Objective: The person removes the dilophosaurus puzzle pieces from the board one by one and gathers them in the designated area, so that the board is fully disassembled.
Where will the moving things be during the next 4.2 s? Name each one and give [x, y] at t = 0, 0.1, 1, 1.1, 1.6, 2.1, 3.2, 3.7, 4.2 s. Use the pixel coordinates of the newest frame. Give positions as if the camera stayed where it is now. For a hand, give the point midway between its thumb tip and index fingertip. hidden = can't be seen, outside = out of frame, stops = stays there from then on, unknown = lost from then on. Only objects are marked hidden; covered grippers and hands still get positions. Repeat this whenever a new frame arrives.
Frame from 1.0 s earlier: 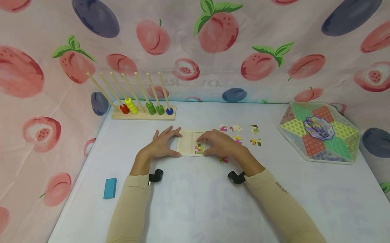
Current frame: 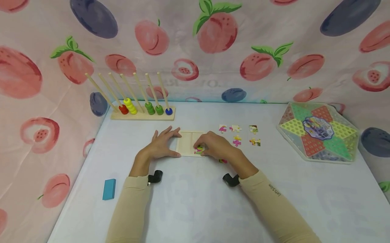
pink and green jigsaw puzzle piece: [199, 149] [199, 149] [199, 149] [200, 148] [203, 144] [218, 135] [263, 158] [259, 158] [259, 157]
right hand: [199, 152] [199, 152] [197, 152] [197, 152] [199, 148] [215, 137] [263, 159] [259, 158] [258, 157]

